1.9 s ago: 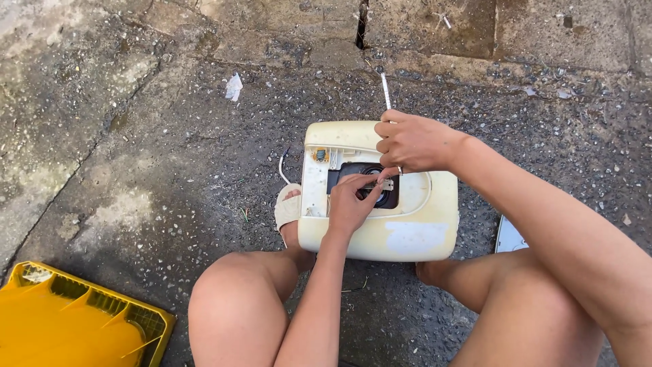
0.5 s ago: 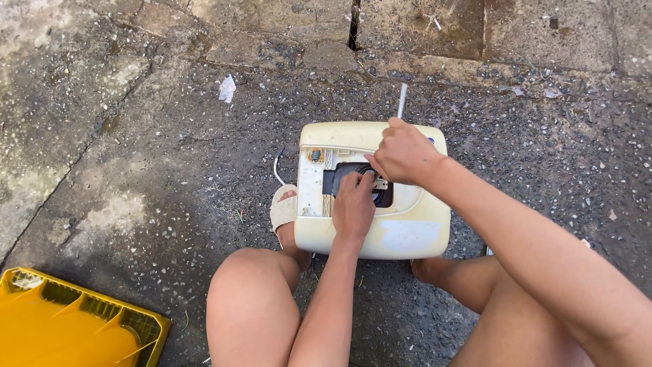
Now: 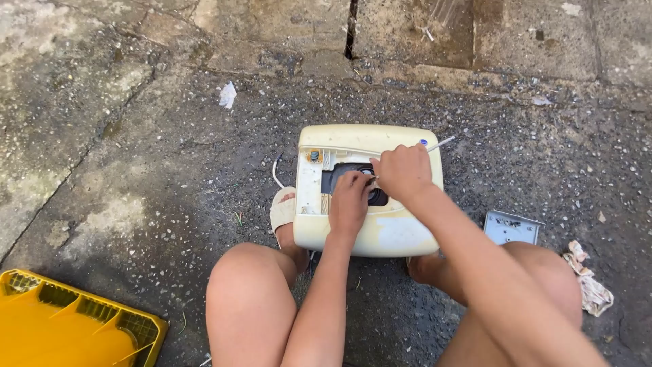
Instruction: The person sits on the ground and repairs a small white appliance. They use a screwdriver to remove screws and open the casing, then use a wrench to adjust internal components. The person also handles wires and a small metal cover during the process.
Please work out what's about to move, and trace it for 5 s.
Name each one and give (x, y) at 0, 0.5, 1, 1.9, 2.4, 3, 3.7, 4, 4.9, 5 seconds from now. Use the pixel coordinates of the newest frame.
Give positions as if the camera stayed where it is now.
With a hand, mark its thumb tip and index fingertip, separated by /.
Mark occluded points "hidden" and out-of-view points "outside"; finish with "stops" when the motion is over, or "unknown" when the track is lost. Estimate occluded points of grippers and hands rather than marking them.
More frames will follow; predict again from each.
silver combination wrench: (432, 148) (378, 110) (407, 112) (381, 106) (438, 143) (378, 111) (429, 133) (436, 145) (422, 150) (423, 164)
left hand: (371, 181)/(368, 179) (373, 180)/(368, 182) (372, 178)/(365, 180) (373, 180)/(366, 179) (373, 181)/(369, 177) (373, 179)/(366, 183) (374, 179)/(367, 181) (373, 181)/(369, 180) (378, 153)/(382, 146) (383, 162)/(387, 154)
right hand: (372, 156)/(393, 168) (364, 175)/(393, 163) (368, 154)/(394, 162) (365, 168)/(392, 160) (381, 152)/(401, 165) (362, 171)/(387, 163) (378, 150)/(396, 164) (383, 153)/(397, 167) (449, 134)/(439, 113) (450, 142)/(439, 129)

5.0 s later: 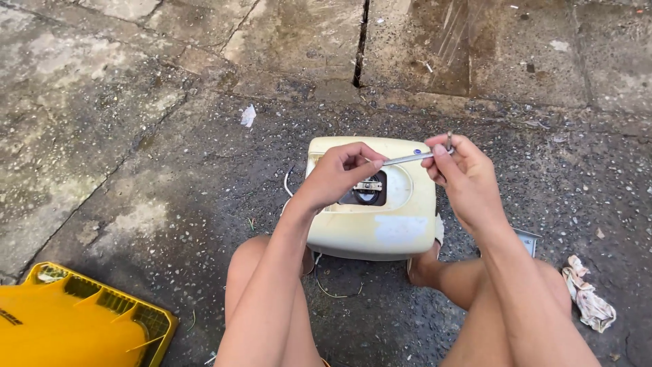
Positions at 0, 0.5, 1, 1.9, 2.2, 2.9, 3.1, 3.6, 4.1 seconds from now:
silver combination wrench: (407, 158) (424, 170) (566, 160) (464, 355) (472, 332) stops
metal screwdriver shaft: (449, 141) (466, 159) (572, 195) (449, 322) (452, 309) (457, 277) (458, 268) (486, 169) (423, 147)
gray and navy screwdriver handle: hidden hidden hidden (449, 277) (449, 277) (453, 273) (457, 269) (460, 181) (366, 150)
left hand: (379, 165)/(384, 159) (392, 167)/(392, 160) (402, 151)/(414, 142) (387, 175)/(389, 173) (383, 174)/(384, 172) (386, 198)/(387, 195) (414, 206)/(415, 202) (456, 177)/(449, 159) (374, 160)/(381, 136)
right hand: (438, 148)/(428, 137) (455, 167)/(445, 158) (593, 166)/(576, 158) (457, 344)/(452, 339) (453, 356)/(445, 350) (446, 284)/(455, 278) (451, 272)/(456, 272) (469, 188)/(463, 175) (428, 163)/(417, 143)

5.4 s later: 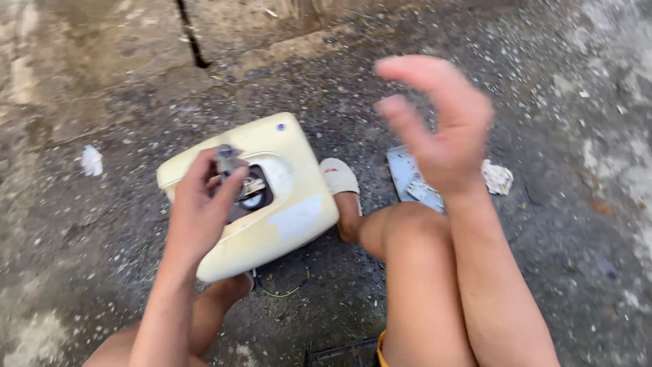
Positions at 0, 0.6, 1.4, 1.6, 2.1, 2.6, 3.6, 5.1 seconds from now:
metal screwdriver shaft: hidden (208, 132) (180, 125) (136, 115) (41, 132) (21, 126) (29, 124) hidden
gray and navy screwdriver handle: (229, 168) (243, 160) (229, 157) (208, 159) (112, 192) (87, 187) (94, 185) hidden
metal thermostat with wires: (422, 191) (418, 184) (420, 188) (420, 166) (235, 172) (246, 186) (239, 190) (238, 186)
left hand: (241, 176)/(236, 158) (243, 162)/(242, 149) (229, 158)/(227, 144) (209, 162)/(207, 146) (112, 174)/(118, 165) (85, 169)/(101, 160) (92, 165)/(109, 155) unknown
right hand: (381, 116)/(385, 81) (417, 202)/(422, 190) (421, 196)/(425, 183) (421, 181)/(428, 165) (256, 178)/(244, 162) (254, 195)/(247, 183) (252, 192)/(243, 182) (422, 154)/(425, 151)

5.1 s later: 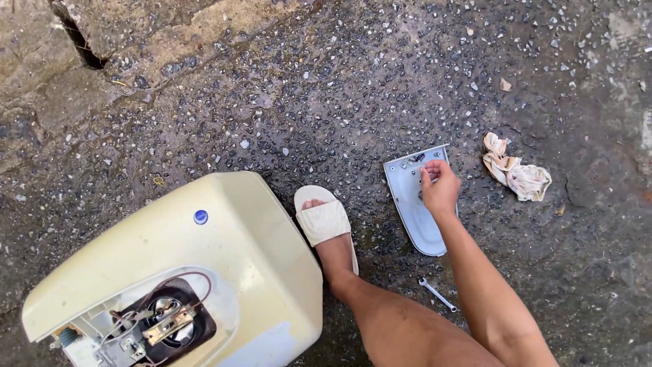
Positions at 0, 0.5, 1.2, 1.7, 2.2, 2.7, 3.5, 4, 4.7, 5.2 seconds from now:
metal screwdriver shaft: hidden hidden (65, 350) outside outside outside outside outside outside hidden
small screw: hidden hidden (423, 186) outside outside outside outside outside hidden hidden
right hand: (421, 170)/(424, 166) (420, 169)/(419, 165) (428, 187)/(425, 184) outside outside outside outside outside/(122, 366) outside outside

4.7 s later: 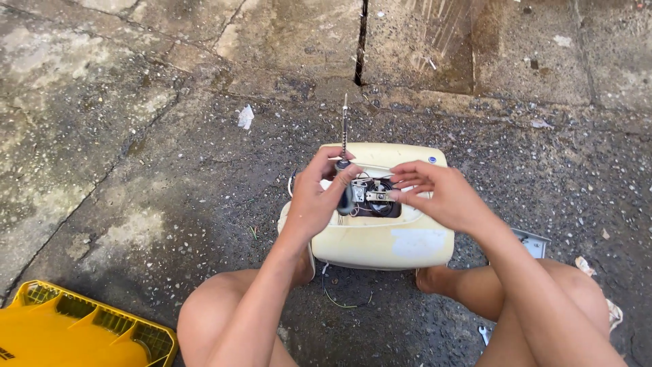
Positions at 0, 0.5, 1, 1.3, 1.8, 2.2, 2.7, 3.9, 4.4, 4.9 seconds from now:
metal screwdriver shaft: (344, 129) (381, 134) (353, 154) (349, 164) hidden hidden hidden hidden hidden hidden
gray and navy screwdriver handle: (344, 188) (392, 184) (423, 142) (375, 129) (340, 153) (331, 160) (338, 157) (333, 155) (340, 156) (342, 152)
small screw: (345, 99) (374, 95) (325, 158) hidden hidden hidden hidden hidden hidden hidden
left hand: (360, 167)/(355, 158) (384, 125)/(372, 95) (326, 164)/(328, 155) (339, 178)/(342, 175) (331, 187)/(331, 184) (353, 173)/(334, 137) (348, 171)/(338, 140) stops
right hand: (398, 202)/(397, 174) (391, 213)/(385, 193) (435, 150)/(428, 133) (373, 125)/(380, 117) (338, 156)/(346, 145) (329, 151)/(354, 147) (341, 161)/(350, 145) (340, 164)/(350, 143) (338, 157)/(355, 145) (344, 158)/(357, 142)

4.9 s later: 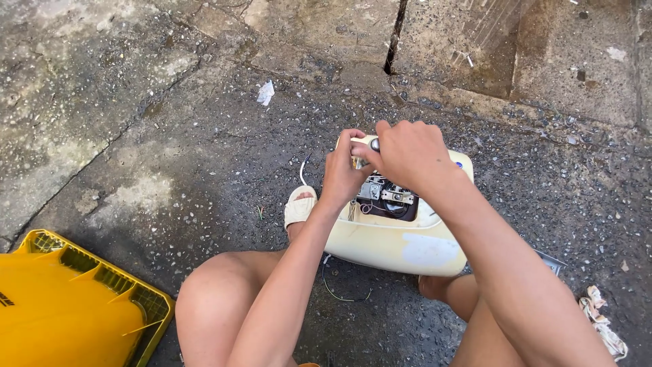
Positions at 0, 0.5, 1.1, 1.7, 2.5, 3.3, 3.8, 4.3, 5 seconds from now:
gray and navy screwdriver handle: (370, 149) (368, 152) (371, 154) (364, 152) (382, 163) (312, 125) (309, 133) (322, 138) (315, 134)
metal thermostat with wires: (371, 191) (371, 191) (371, 191) (371, 191) (371, 191) (371, 191) (360, 184) stops
left hand: (375, 166)/(366, 137) (376, 165)/(365, 129) (377, 165)/(365, 135) (372, 179)/(362, 141) (363, 173)/(368, 165) (341, 152)/(335, 147) (335, 161)/(331, 156) (343, 166)/(338, 167) (339, 162)/(335, 163)
right hand: (371, 156)/(388, 140) (367, 152)/(384, 142) (376, 163)/(377, 131) (373, 158)/(383, 145) (390, 170)/(389, 153) (433, 207)/(437, 203) (382, 198)/(377, 194) (356, 202)/(361, 202) (375, 190)/(374, 185)

